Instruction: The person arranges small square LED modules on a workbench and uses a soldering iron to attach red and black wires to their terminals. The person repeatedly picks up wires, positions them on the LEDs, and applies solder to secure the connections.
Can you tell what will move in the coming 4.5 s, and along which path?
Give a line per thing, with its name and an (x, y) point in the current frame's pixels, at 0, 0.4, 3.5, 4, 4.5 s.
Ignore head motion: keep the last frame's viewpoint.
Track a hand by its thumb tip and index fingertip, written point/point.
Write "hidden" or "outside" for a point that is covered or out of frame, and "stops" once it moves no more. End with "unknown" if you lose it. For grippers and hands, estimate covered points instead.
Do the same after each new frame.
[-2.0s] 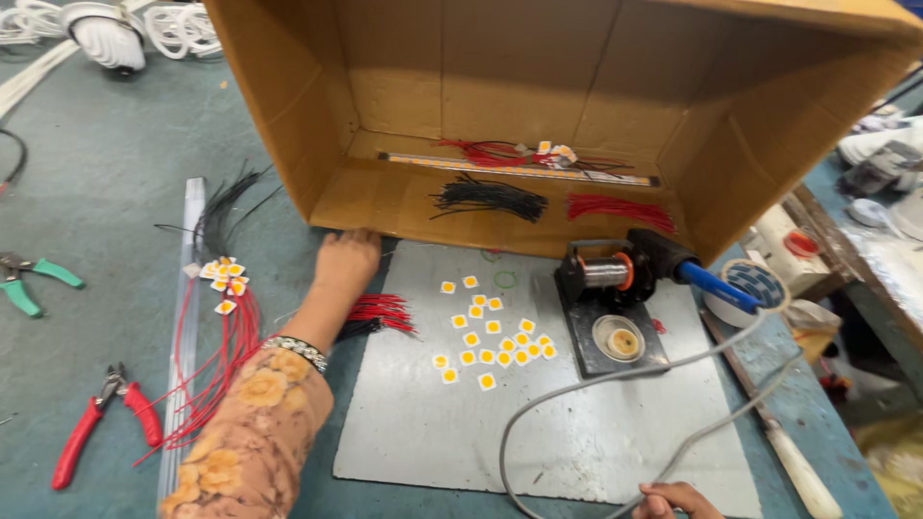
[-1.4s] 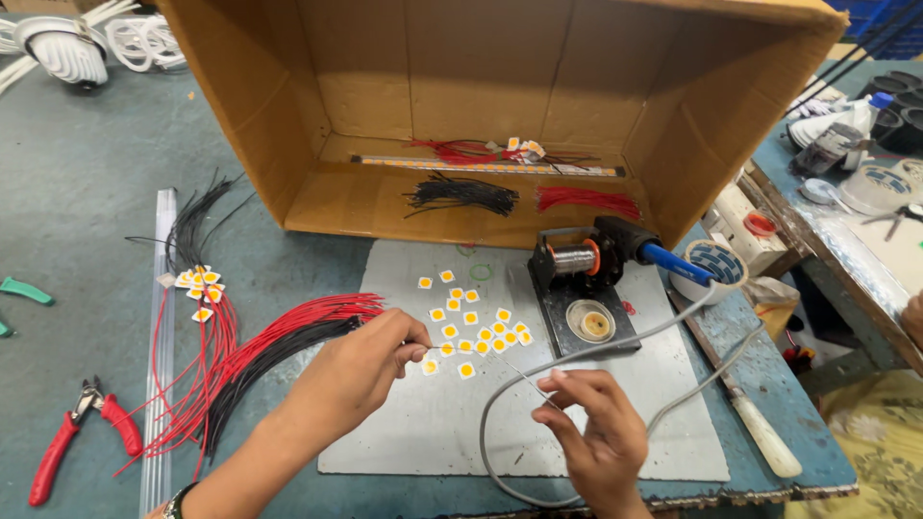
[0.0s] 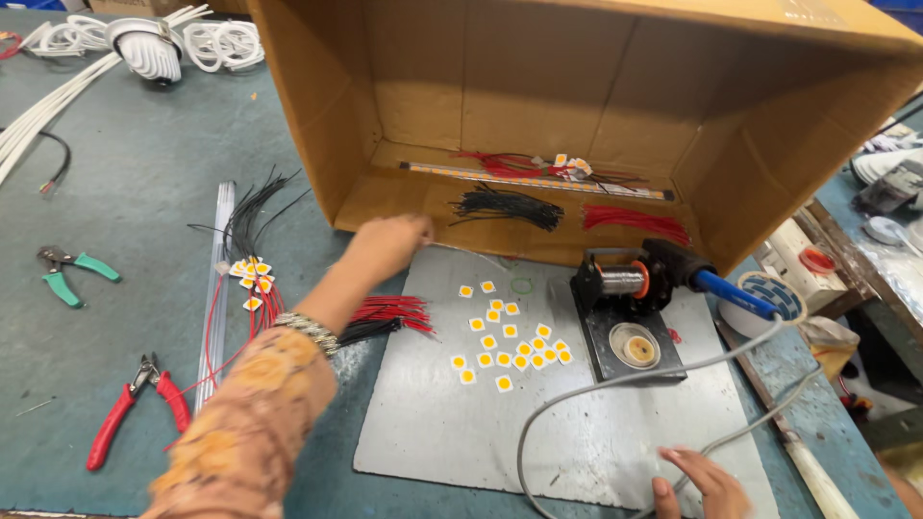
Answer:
thin silver solder wire with looped end: (444, 245) (448, 267) (407, 275) stops
bunch of LED modules with attached red and black wires: (254, 277) (254, 277) (254, 278) (261, 249) (250, 252)
left hand: (421, 241)/(424, 240) (430, 274)/(432, 270) (269, 317)/(251, 306) (277, 266)/(251, 257) (346, 446)/(340, 395)

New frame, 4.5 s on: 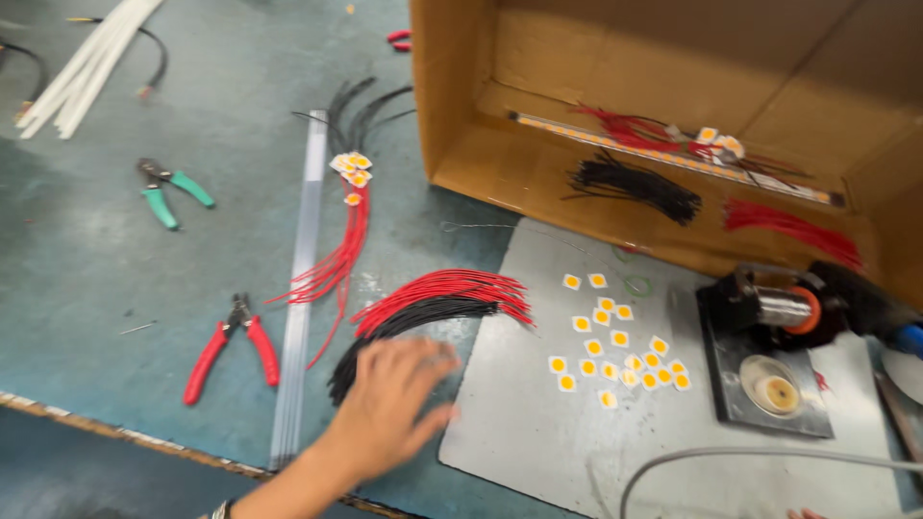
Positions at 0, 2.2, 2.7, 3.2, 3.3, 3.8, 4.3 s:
left hand: (450, 408)/(448, 356) (441, 331)/(440, 312) (446, 328)/(439, 305) (447, 330)/(441, 302) (448, 331)/(441, 297) (445, 331)/(450, 309) (441, 397)/(436, 350)

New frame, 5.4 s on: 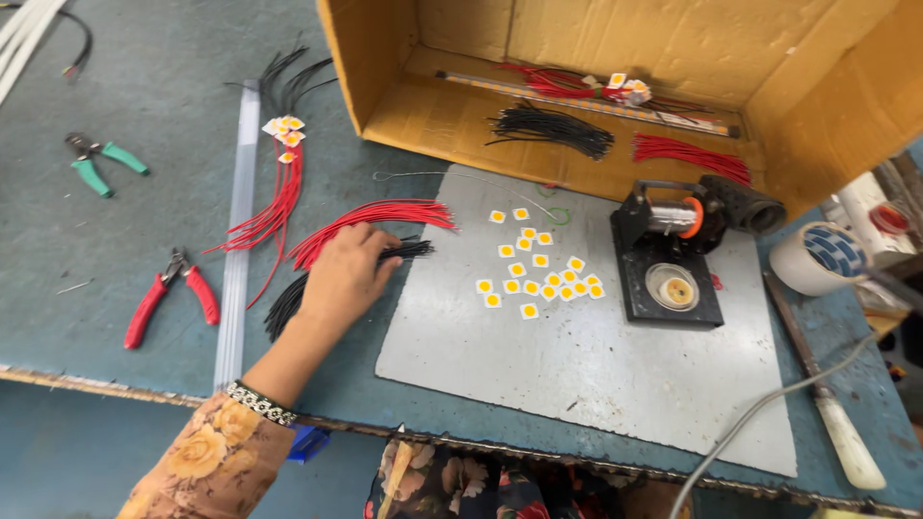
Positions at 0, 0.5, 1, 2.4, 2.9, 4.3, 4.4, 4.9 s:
blue soldering iron: (900, 291) (832, 365) (774, 258) (698, 238) (712, 228) (640, 222) (636, 221) (623, 225)
thin silver solder wire with looped end: (459, 173) (459, 173) (459, 173) (456, 175) (465, 188) (465, 243) stops
left hand: (401, 263)/(394, 245) (403, 263)/(396, 247) (410, 209)/(401, 190) (526, 197)/(533, 186) (546, 194)/(551, 187) (555, 251)/(553, 246) stops
right hand: outside (895, 404)/(848, 383) (807, 291)/(796, 273) (729, 272)/(738, 272) (742, 267)/(750, 268) (675, 268)/(694, 262) (675, 267)/(694, 261) (666, 269)/(690, 261)

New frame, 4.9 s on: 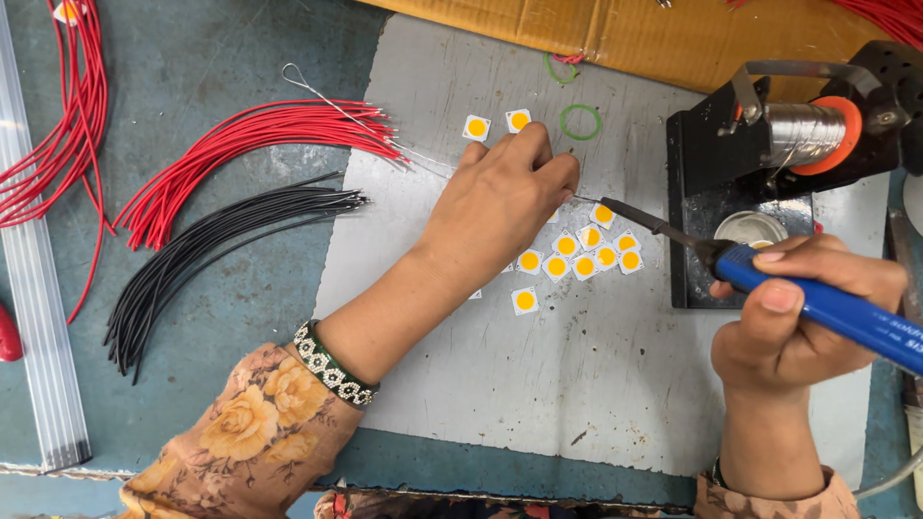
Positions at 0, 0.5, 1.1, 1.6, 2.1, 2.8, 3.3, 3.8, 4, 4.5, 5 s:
blue soldering iron: (753, 270) (920, 285) outside outside outside (799, 267) (775, 267) (761, 270) (822, 280) (786, 289) (770, 296)
thin silver solder wire with looped end: (421, 163) (429, 169) (427, 163) (429, 164) (433, 162) (437, 170) (434, 169) (438, 167) (437, 165) (448, 181) (444, 181)
left hand: (559, 191)/(558, 186) (567, 193)/(561, 184) (564, 195)/(557, 189) (562, 194)/(555, 187) (565, 189)/(558, 183) (572, 202)/(564, 194) (576, 199)/(564, 190) (577, 200)/(567, 192) (578, 202)/(567, 193) (583, 225)/(573, 216) (583, 225)/(574, 215)
right hand: (770, 295)/(796, 255) outside/(888, 325) outside outside outside (854, 290)/(827, 258) (816, 289)/(804, 254) (796, 295)/(785, 260) (887, 317)/(840, 277) (858, 316)/(815, 283) (816, 314)/(786, 283)

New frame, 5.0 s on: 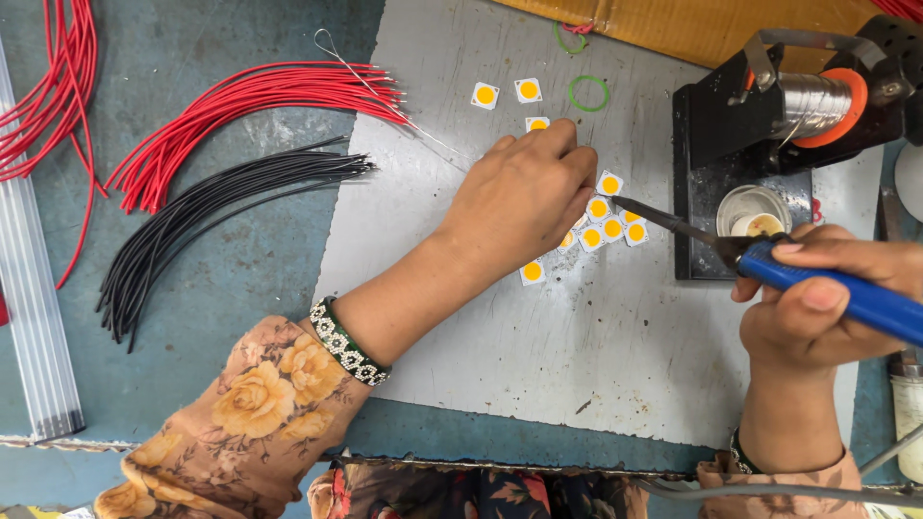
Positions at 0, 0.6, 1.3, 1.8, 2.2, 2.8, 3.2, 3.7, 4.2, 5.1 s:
blue soldering iron: (772, 262) (803, 233) (725, 238) (709, 229) (746, 222) (710, 237) (705, 236) (749, 217) (731, 218) (750, 210)
thin silver solder wire with looped end: (440, 144) (396, 116) (406, 123) (405, 119) (396, 140) (397, 142) (395, 139) (404, 134) (405, 132) (416, 122)
left hand: (585, 191)/(576, 181) (532, 152)/(524, 150) (535, 153)/(526, 149) (531, 155)/(529, 147) (527, 170)/(522, 159) (521, 181)/(518, 171) (526, 178)/(519, 165) (543, 165)/(535, 153) (539, 161)/(536, 153) (546, 140)/(552, 132)
right hand: (820, 277)/(785, 250) (876, 280)/(830, 240) (754, 275)/(759, 228) (727, 254)/(737, 210) (804, 242)/(784, 212) (754, 261)/(746, 222) (754, 259)/(747, 223) (819, 233)/(792, 208) (770, 236)/(766, 207) (786, 221)/(779, 198)

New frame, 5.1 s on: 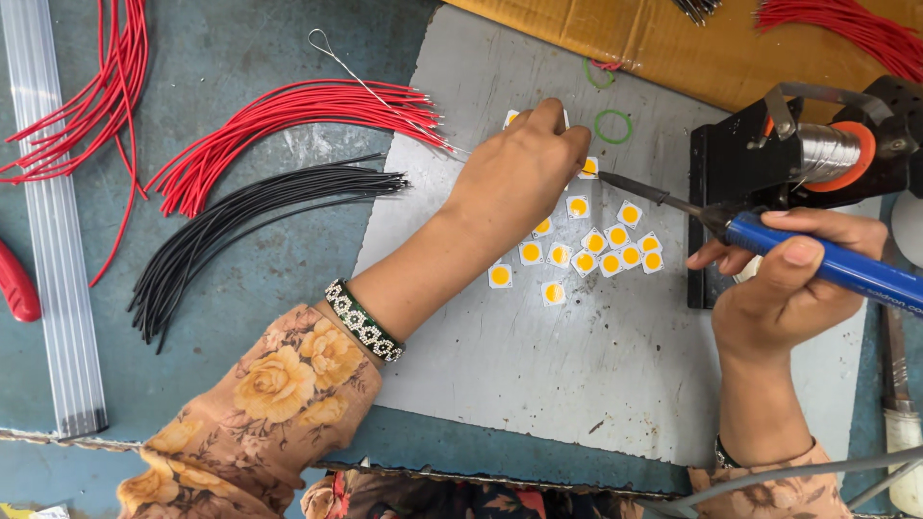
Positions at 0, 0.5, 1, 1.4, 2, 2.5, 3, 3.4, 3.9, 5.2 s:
blue soldering iron: (757, 238) (741, 245) (746, 199) (729, 191) (752, 206) (749, 220) (741, 220) (735, 233) (744, 208) (768, 214)
thin silver solder wire with looped end: (437, 138) (436, 135) (417, 132) (416, 129) (421, 131) (428, 134) (427, 135) (427, 135) (420, 126) (429, 150)
left hand: (561, 162)/(568, 155) (560, 161)/(573, 151) (545, 145)/(557, 137) (539, 143)/(555, 128) (546, 146)/(558, 128) (562, 156)/(568, 138) (564, 157)/(570, 142) (567, 158)/(572, 143) (558, 146)/(560, 121) (555, 159)/(565, 155)
right hand: (793, 250)/(783, 229) (763, 271)/(768, 236) (787, 212)/(777, 193) (763, 196)/(757, 181) (788, 223)/(786, 193) (790, 231)/(782, 207) (778, 230)/(772, 208) (765, 252)/(769, 216) (774, 228)/(771, 202) (834, 220)/(800, 209)

